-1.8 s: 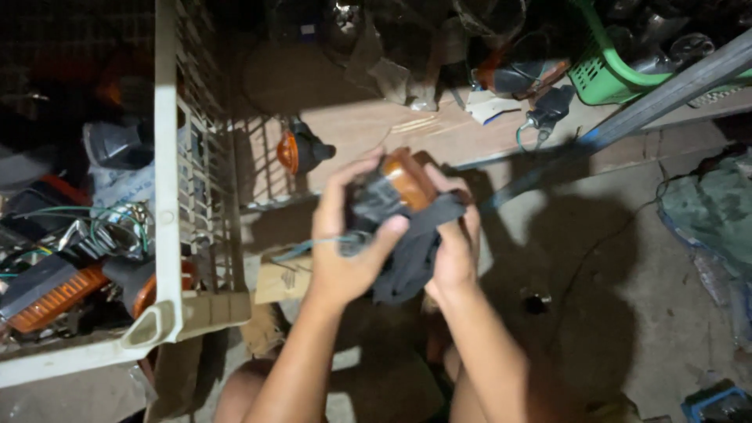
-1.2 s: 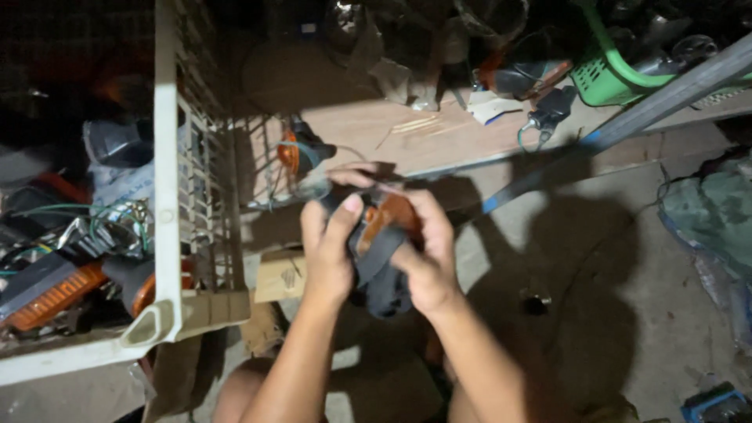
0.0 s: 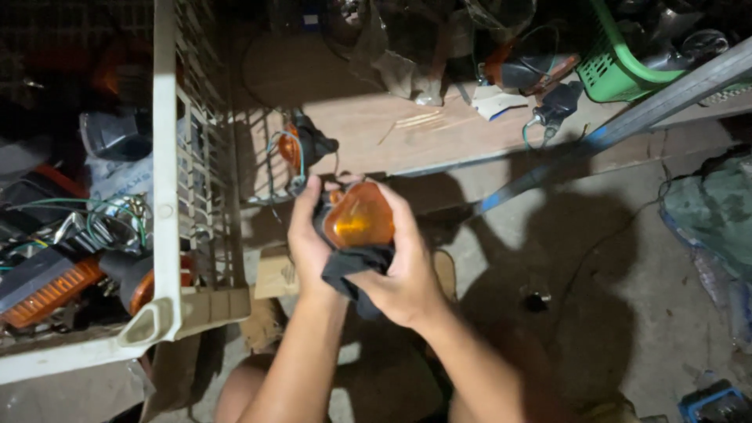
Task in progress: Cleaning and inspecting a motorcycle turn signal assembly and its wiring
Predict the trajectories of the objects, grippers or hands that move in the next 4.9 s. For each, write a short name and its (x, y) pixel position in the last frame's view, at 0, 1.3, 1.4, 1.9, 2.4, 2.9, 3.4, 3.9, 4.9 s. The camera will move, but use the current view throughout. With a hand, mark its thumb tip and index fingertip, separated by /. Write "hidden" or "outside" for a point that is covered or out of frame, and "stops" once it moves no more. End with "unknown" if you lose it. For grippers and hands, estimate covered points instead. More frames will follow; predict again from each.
large rectangular black turn signal with amber lens: (355, 217) (332, 233) (347, 238) (384, 210) (370, 213) (286, 219) (56, 168) outside (12, 159)
dark cleaning cloth: (356, 273) (347, 271) (344, 284) (408, 266) (397, 277) (308, 333) (92, 400) (181, 307) (412, 252)
left hand: (310, 175)/(325, 185) (285, 198)/(299, 193) (294, 203)/(306, 200) (404, 237)/(360, 184) (391, 233)/(361, 183) (281, 313)/(225, 224) (8, 324)/outside (33, 211)/outside (389, 229)/(393, 215)
right hand: (338, 265)/(365, 181) (334, 279)/(334, 194) (322, 286)/(351, 195) (405, 230)/(406, 180) (392, 229)/(392, 189) (306, 290)/(310, 190) (46, 337)/(22, 154) (154, 204)/(127, 173) (411, 216)/(394, 193)

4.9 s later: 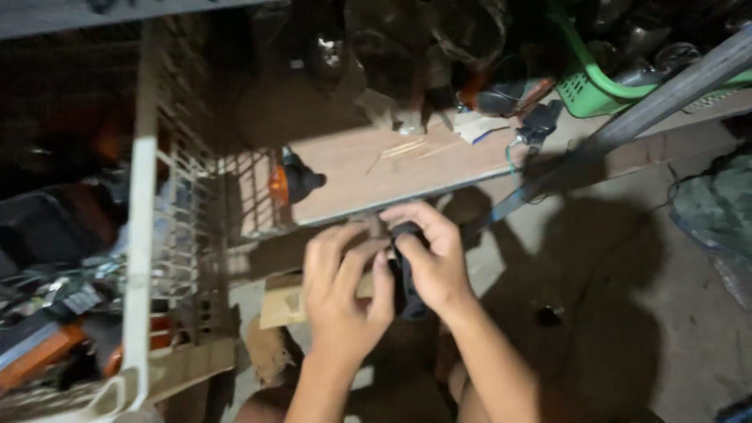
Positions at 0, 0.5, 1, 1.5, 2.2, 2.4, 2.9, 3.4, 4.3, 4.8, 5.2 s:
dark cleaning cloth: (408, 276) (404, 257) (378, 268) (319, 279) (368, 262) (359, 266) (364, 256) (371, 285) (363, 264) (357, 278) (361, 269)
small round black turn signal with amber lens: (294, 182) (294, 182) (294, 182) (294, 182) (286, 231) (312, 229) (324, 213) (332, 242) (330, 235) (318, 241) (321, 235)
left hand: (382, 258)/(384, 244) (387, 218)/(394, 210) (354, 223)/(330, 208) (301, 230)/(254, 185) (276, 213)/(286, 202) (293, 211)/(310, 203) (348, 227)/(316, 182) (305, 224)/(311, 227) (304, 189)/(276, 155) (312, 202)/(290, 177) (306, 215)/(293, 207)
right hand: (403, 242)/(385, 221) (398, 222)/(382, 196) (365, 231)/(358, 186) (293, 225)/(296, 188) (392, 202)/(390, 196) (353, 239)/(354, 263) (371, 221)/(369, 254) (366, 208)/(365, 239) (355, 209)/(356, 234) (341, 215)/(340, 236) (349, 210)/(349, 233)

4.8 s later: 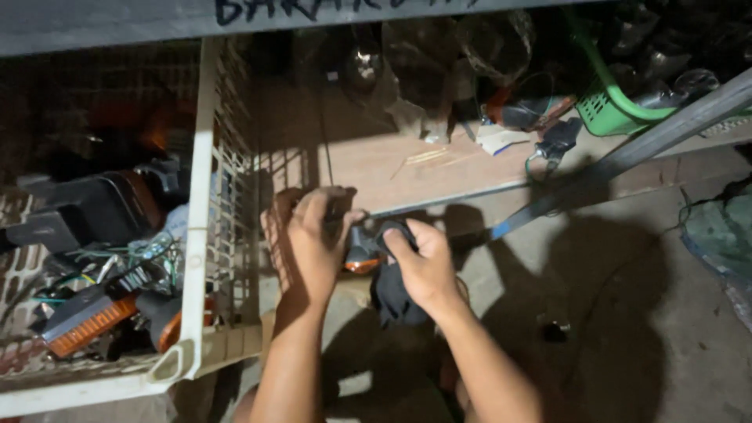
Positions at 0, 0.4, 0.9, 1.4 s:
dark cleaning cloth: (396, 290) (400, 282) (401, 278) (414, 286)
small round black turn signal with amber lens: (363, 251) (366, 245) (375, 238) (403, 231)
clear plastic bag with small white label: (315, 56) (315, 56) (315, 56) (316, 133)
left hand: (360, 212)/(341, 186) (351, 223)/(340, 215) (349, 249)/(330, 251) (399, 318)/(381, 293)
right hand: (384, 226)/(382, 247) (393, 222)/(391, 244) (398, 212)/(396, 238) (442, 208)/(421, 208)

